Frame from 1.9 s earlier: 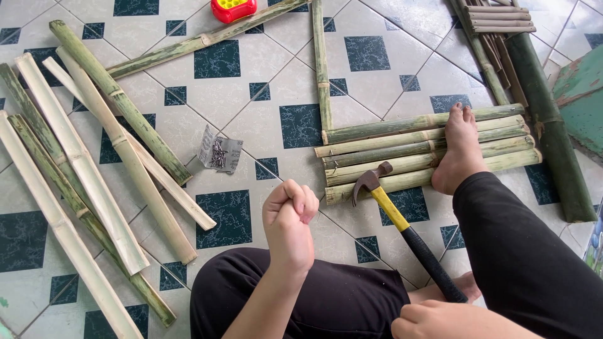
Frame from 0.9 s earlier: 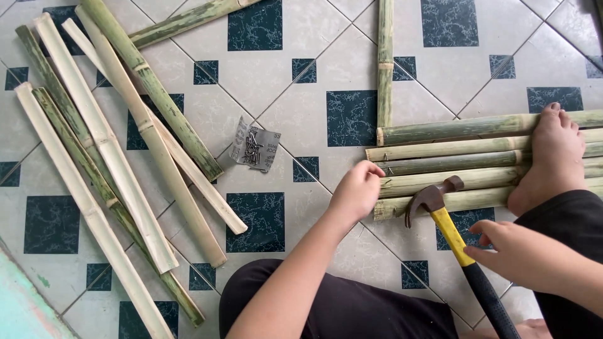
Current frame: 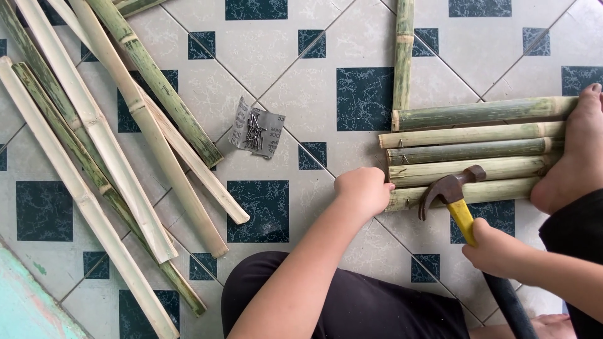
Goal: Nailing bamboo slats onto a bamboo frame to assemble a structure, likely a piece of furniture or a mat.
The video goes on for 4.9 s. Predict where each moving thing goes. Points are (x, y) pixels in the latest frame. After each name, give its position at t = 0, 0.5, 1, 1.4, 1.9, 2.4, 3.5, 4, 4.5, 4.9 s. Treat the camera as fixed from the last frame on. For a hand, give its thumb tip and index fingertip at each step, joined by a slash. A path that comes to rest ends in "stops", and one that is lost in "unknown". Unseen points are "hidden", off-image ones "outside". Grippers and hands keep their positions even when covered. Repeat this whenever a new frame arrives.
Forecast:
claw hammer with yellow and black handle: (465, 224) (495, 202) (477, 217) (452, 213) (455, 213) (461, 205) (463, 201) (478, 214) (487, 220) (484, 220)
left hand: (389, 184)/(372, 192) (355, 185)/(352, 190) (357, 150)/(355, 153) (364, 149)/(361, 152) (371, 163)/(371, 165) (370, 158)/(370, 158) (386, 168)/(396, 165) (399, 174)/(411, 178) (405, 175)/(408, 166) (402, 172)/(405, 172)
right hand: (467, 248)/(475, 243) (486, 213)/(495, 239) (482, 232)/(494, 239) (451, 220)/(457, 237) (459, 220)/(464, 242) (460, 219)/(477, 234) (466, 212)/(478, 233) (472, 218)/(468, 239) (468, 220)/(465, 240) (465, 221)/(461, 240)

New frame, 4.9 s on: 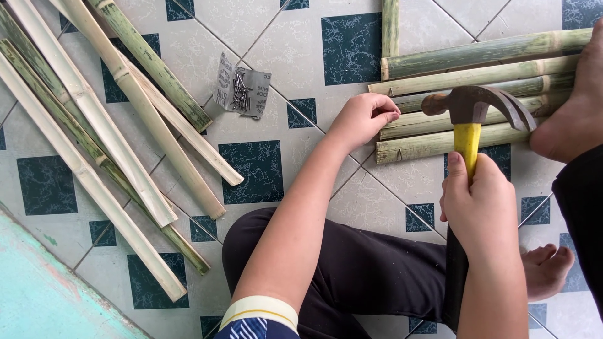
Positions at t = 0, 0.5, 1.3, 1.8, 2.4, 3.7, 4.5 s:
claw hammer with yellow and black handle: (466, 149) (441, 147) (432, 144) (433, 143) (434, 139) (421, 143) (421, 143)
right hand: (455, 159)/(451, 179) (433, 158)/(439, 174) (422, 154)/(435, 172) (422, 152)/(434, 173) (419, 153)/(434, 173) (413, 154)/(427, 174) (415, 156)/(430, 176)

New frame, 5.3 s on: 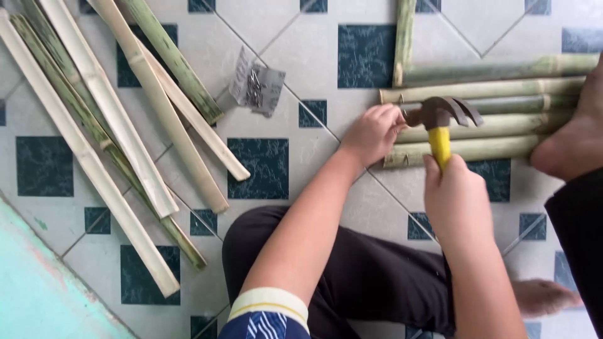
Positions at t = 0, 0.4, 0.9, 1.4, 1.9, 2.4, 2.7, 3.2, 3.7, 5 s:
claw hammer with yellow and black handle: (441, 150) (442, 146) (441, 145) (446, 139) (442, 140) (449, 134) (441, 138) (446, 149) (453, 148) outside
left hand: (404, 125)/(400, 122) (402, 124)/(398, 121) (405, 123)/(398, 124) (407, 121)/(395, 124) (405, 117)/(394, 119) (407, 113)/(395, 117) (407, 116)/(396, 118) (409, 121)/(397, 125) (412, 119)/(400, 123) (416, 130)/(433, 109)
right hand: (431, 163)/(446, 181) (428, 160)/(442, 178) (426, 157)/(440, 175) (430, 152)/(444, 171) (427, 152)/(442, 171) (433, 147)/(447, 166) (427, 151)/(442, 169) (431, 161)/(445, 174) (437, 160)/(451, 177) outside

